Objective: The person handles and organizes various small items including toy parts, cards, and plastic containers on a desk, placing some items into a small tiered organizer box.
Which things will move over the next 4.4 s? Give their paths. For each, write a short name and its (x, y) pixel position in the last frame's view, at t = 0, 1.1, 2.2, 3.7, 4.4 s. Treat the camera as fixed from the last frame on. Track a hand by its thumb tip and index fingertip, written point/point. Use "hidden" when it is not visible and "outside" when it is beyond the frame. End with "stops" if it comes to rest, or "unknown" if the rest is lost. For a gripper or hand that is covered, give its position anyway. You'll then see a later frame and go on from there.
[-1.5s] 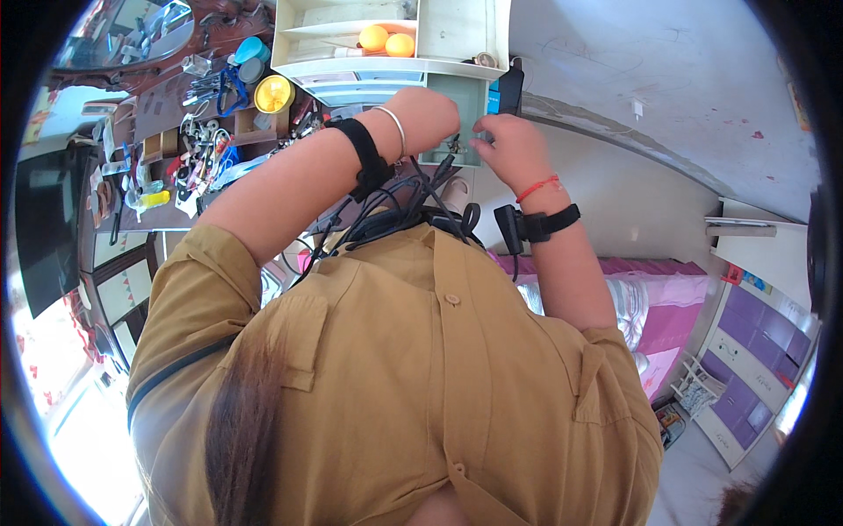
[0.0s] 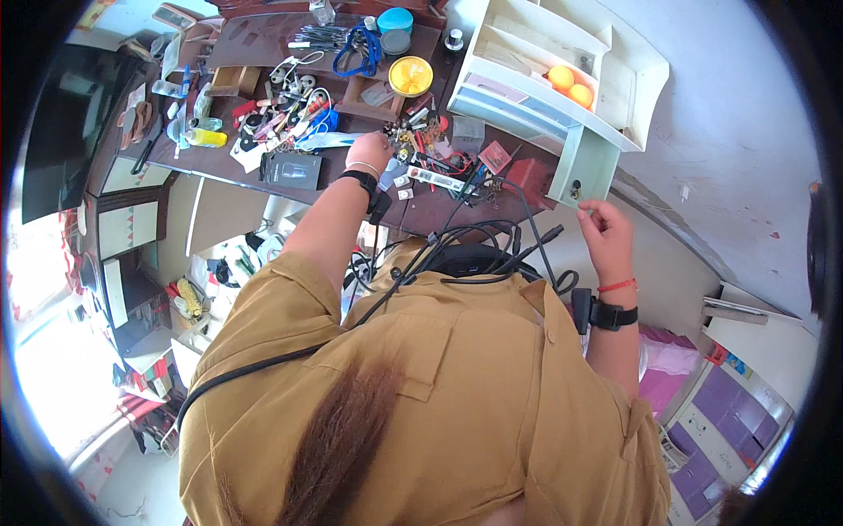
tiny stud earring: hidden (408, 123) (571, 155) hidden hidden
left hand: (391, 149)/(384, 148) (403, 123)/(403, 127) (582, 170)/(578, 165) (491, 98)/(490, 94) (381, 159)/(377, 155)
right hand: (583, 215)/(584, 210) (586, 194)/(585, 188) (603, 195)/(602, 187) (600, 202)/(600, 194) (607, 211)/(606, 209)

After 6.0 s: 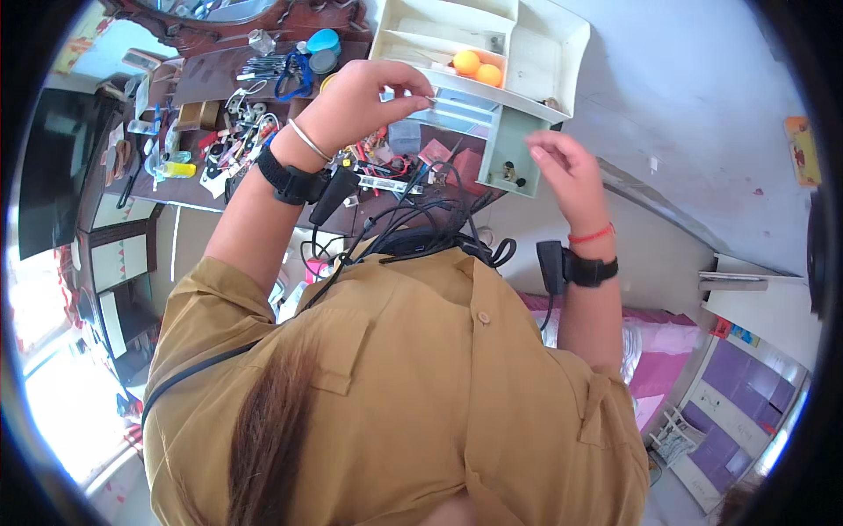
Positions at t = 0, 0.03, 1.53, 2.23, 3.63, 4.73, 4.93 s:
small silver metal trinket: (433, 101) (445, 108) hidden (507, 168) hidden hidden hidden
left hand: (421, 103)/(422, 94) (432, 106)/(433, 98) (502, 151)/(503, 145) (485, 173)/(486, 173) (331, 160)/(329, 159) stops
right hand: (544, 154)/(541, 146) (540, 149)/(534, 142) (522, 162)/(523, 159) (518, 178)/(516, 176) (543, 201)/(545, 189) (555, 209)/(556, 203) (559, 199)/(560, 194)

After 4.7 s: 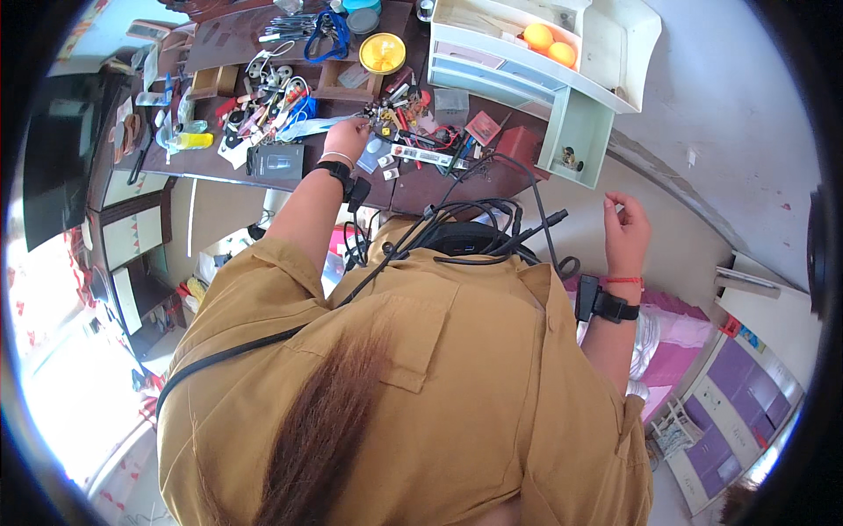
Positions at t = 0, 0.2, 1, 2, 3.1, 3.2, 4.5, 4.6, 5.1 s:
black and gold earring with pearl: hidden hidden hidden (346, 121) (532, 142) (536, 142) (598, 135) (608, 136) (610, 127)
left hand: (369, 128)/(367, 124) (366, 130)/(364, 129) (364, 132)/(355, 127) (343, 122)/(341, 124) (526, 139)/(531, 140) (527, 138)/(533, 139) (595, 132)/(595, 126) (603, 131)/(602, 125) (624, 119)/(620, 118)
right hand: (610, 203)/(611, 197) (615, 193)/(616, 187) (637, 191)/(636, 185) (620, 185)/(619, 179) (528, 157)/(518, 144) (530, 157)/(523, 148) (587, 162)/(581, 147) (589, 159)/(584, 144) (599, 151)/(594, 137)

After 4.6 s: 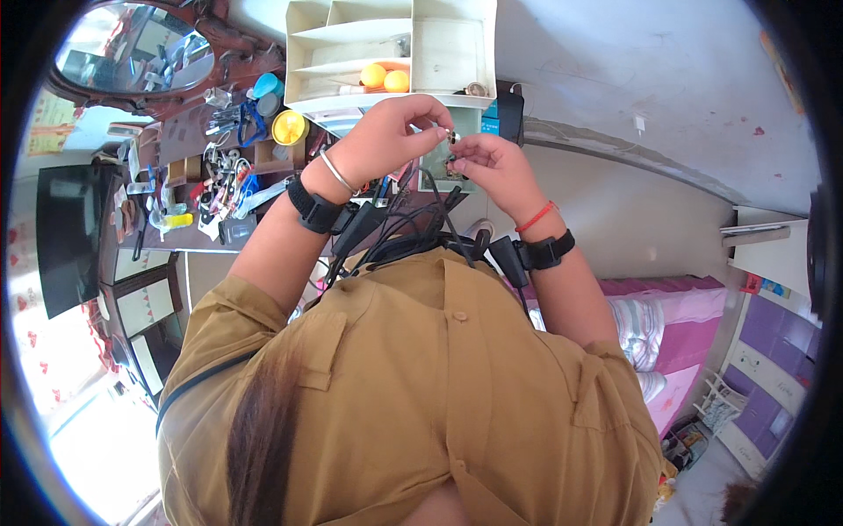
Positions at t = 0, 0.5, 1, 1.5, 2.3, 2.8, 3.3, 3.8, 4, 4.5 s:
black and gold earring with pearl: (453, 135) (460, 125) (441, 126) (424, 149) hidden hidden hidden hidden hidden hidden
left hand: (443, 134)/(446, 128) (450, 114)/(453, 114) (432, 109)/(436, 112) (436, 132)/(448, 140) (436, 150)/(440, 155) (427, 139)/(428, 140) (437, 121)/(440, 126) (442, 148)/(443, 145) (432, 164)/(434, 165) (435, 178)/(434, 180)
right hand: (459, 164)/(452, 151) (470, 152)/(463, 140) (480, 143)/(468, 132) (472, 128)/(463, 116) (466, 141)/(462, 120) (465, 147)/(467, 127) (474, 148)/(475, 129) (464, 152)/(465, 145) (465, 166)/(464, 160) (468, 166)/(468, 167)

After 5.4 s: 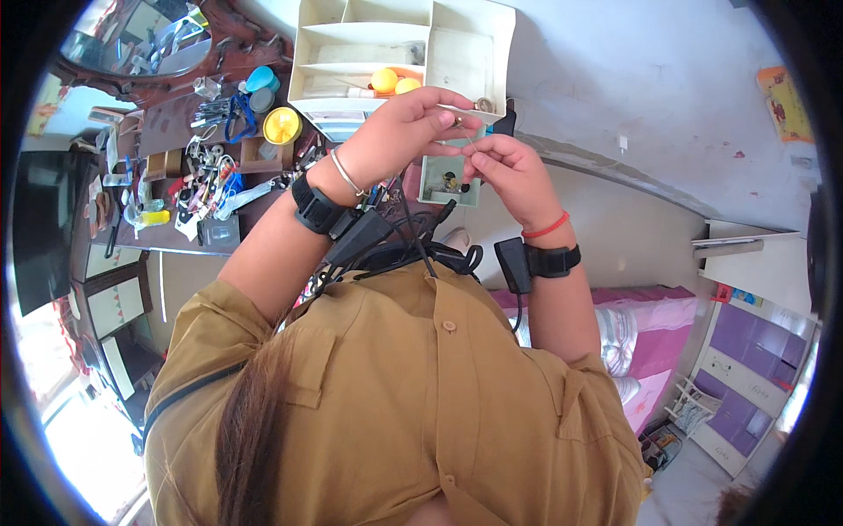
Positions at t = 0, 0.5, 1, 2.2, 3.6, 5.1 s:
small gold earring: (457, 120) (449, 139) (452, 149) hidden hidden hidden
left hand: (452, 113)/(469, 109) (453, 123)/(454, 140) (442, 146)/(447, 148) (404, 164)/(409, 158) (288, 245)/(286, 232) (447, 166)/(446, 164)
right hand: (478, 159)/(464, 152) (494, 166)/(482, 157) (483, 165)/(479, 160) (464, 182)/(460, 178) (449, 198)/(444, 192) (459, 183)/(457, 171)

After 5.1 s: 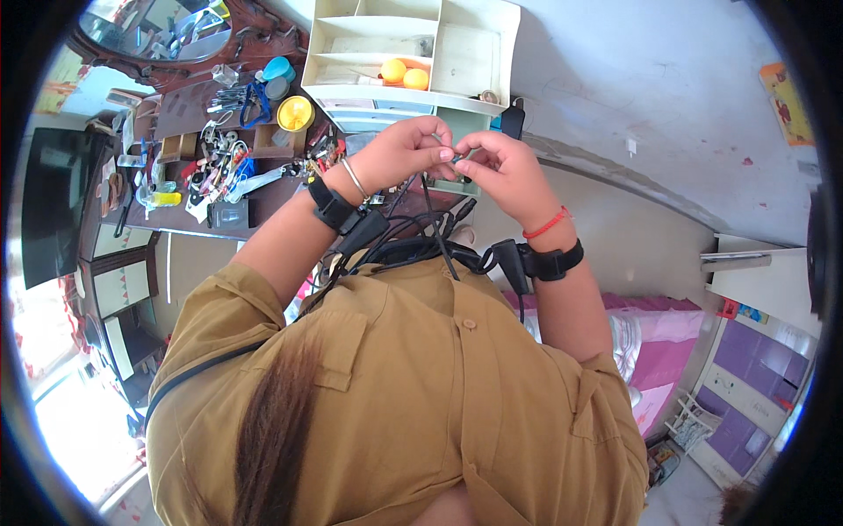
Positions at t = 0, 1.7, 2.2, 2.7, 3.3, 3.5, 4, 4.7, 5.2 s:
small pale earring: hidden hidden hidden (303, 153) (410, 134) (457, 130) (477, 141) (485, 138) (465, 130)
left hand: (451, 152)/(450, 150) (305, 174)/(309, 171) (306, 179)/(305, 175) (297, 158)/(298, 148) (403, 131)/(414, 128) (435, 121)/(447, 118) (469, 141)/(474, 141) (455, 145)/(460, 141) (441, 139)/(459, 131)
right hand: (461, 167)/(460, 157) (481, 183)/(480, 169) (482, 184)/(480, 172) (450, 158)/(446, 147) (414, 137)/(417, 127) (469, 122)/(469, 122) (502, 126)/(501, 125) (498, 132)/(506, 129) (479, 123)/(483, 120)

